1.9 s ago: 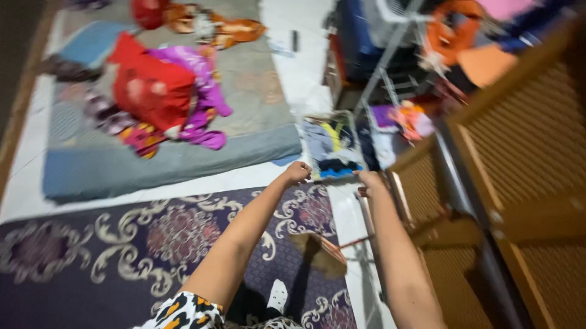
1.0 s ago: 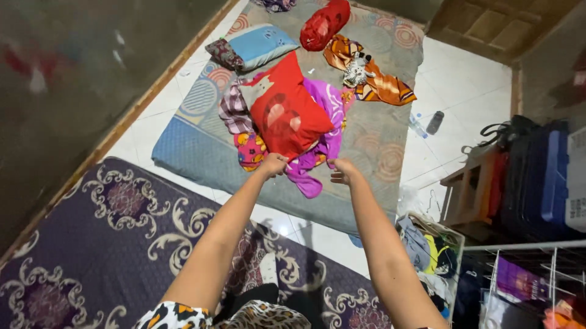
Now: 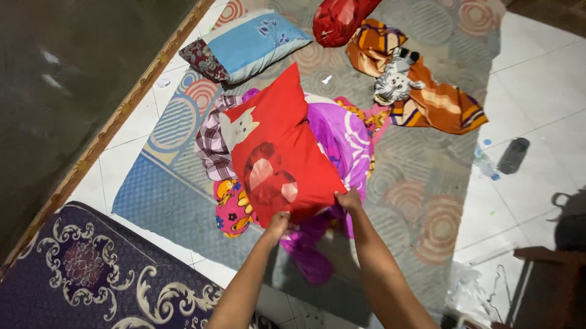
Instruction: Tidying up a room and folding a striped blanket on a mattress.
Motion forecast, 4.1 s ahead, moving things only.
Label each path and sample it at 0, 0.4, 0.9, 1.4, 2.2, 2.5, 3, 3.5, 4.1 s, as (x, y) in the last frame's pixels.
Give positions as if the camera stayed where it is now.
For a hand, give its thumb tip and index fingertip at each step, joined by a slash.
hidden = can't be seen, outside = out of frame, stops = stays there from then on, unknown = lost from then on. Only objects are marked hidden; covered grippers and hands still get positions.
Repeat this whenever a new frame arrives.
red pillow with white cat and heart print: (279, 154) (274, 169) (270, 233) outside outside outside outside outside outside
left hand: (289, 210)/(293, 215) (280, 225)/(283, 225) (219, 219)/(209, 202) outside outside outside outside outside (23, 310)/(52, 293)
right hand: (335, 193)/(355, 189) (317, 197)/(320, 191) (267, 215)/(249, 185) outside outside (177, 289)/(188, 265) (101, 293)/(121, 288) (79, 282)/(44, 284) outside

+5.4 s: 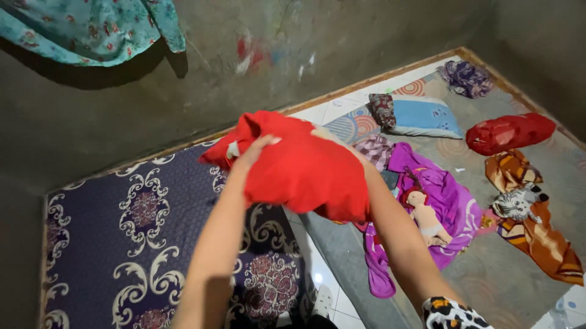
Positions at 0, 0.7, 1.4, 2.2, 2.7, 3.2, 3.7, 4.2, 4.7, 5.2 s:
red pillow with white cat and heart print: (300, 166) (326, 145) (296, 135) (313, 133) (369, 174) (310, 161) (312, 141) (290, 157) (303, 143) (336, 169)
left hand: (273, 138)/(282, 139) (285, 121)/(306, 130) (266, 116)/(288, 121) (272, 125)/(281, 134) (329, 125)/(322, 112) (300, 117)/(302, 112) (257, 104)/(269, 104) (242, 103)/(253, 106) (228, 126)/(232, 113) (334, 139)/(317, 133)
right hand: (349, 139)/(330, 148) (385, 150)/(370, 128) (358, 135)/(370, 120) (366, 122)/(354, 119) (322, 157)/(337, 138) (328, 178)/(335, 162) (374, 81)/(378, 58) (341, 195)/(322, 203) (384, 152)/(369, 148) (333, 156)/(336, 150)

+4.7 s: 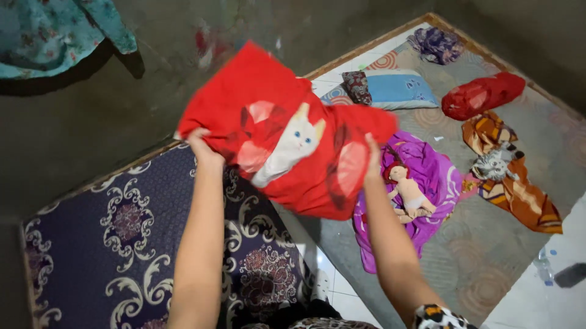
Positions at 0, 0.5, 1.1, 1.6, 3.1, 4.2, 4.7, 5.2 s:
red pillow with white cat and heart print: (288, 137) (327, 160) (285, 174) (231, 185) (125, 226) (135, 233) (126, 218) (139, 213)
left hand: (209, 130)/(212, 116) (318, 130)/(301, 126) (243, 141)/(245, 144) (144, 151)/(164, 139) outside (31, 252)/(26, 250) (11, 235)/outside (50, 229)/(35, 224)
right hand: (370, 136)/(356, 133) (320, 147)/(323, 140) (342, 163)/(335, 169) (285, 157)/(267, 161) (104, 180)/(104, 182) (137, 202)/(148, 202) (137, 192)/(157, 191) (105, 195)/(125, 183)

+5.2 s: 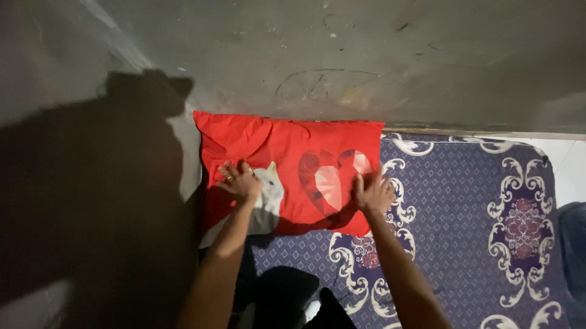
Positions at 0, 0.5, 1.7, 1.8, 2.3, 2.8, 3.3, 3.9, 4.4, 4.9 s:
left hand: (260, 174)/(245, 158) (282, 176)/(267, 154) outside outside outside outside outside outside outside outside
right hand: (355, 178)/(377, 171) (318, 184)/(330, 158) outside outside outside outside outside outside outside outside

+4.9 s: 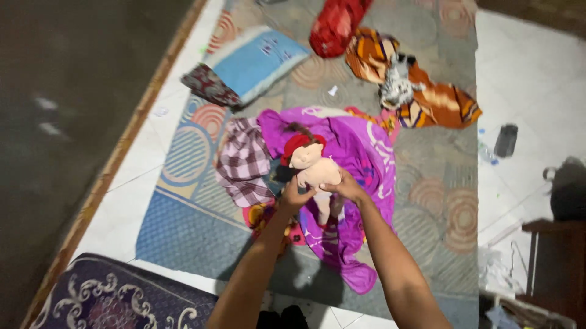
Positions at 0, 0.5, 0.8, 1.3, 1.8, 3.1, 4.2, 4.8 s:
rag doll with red hat: (318, 174) (228, 173) (74, 214) outside outside outside outside outside
left hand: (317, 191)/(303, 174) (238, 188)/(219, 171) (105, 232)/(73, 212) outside outside outside outside outside
right hand: (321, 187)/(322, 168) (247, 185)/(247, 155) (117, 227)/(123, 187) outside outside outside outside outside

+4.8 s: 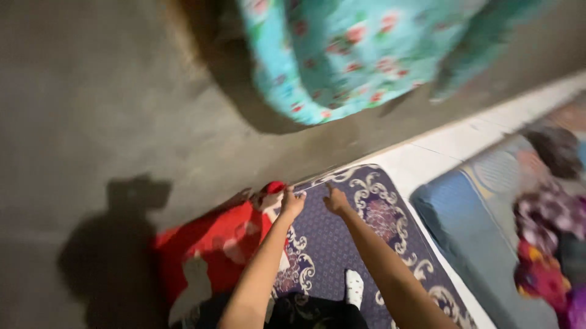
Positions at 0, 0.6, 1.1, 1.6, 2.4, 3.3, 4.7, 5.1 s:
left hand: (306, 191)/(292, 184) (451, 217)/(441, 203) outside/(579, 292) outside outside outside outside outside
right hand: (324, 198)/(327, 182) (483, 250)/(501, 244) outside outside outside outside outside outside

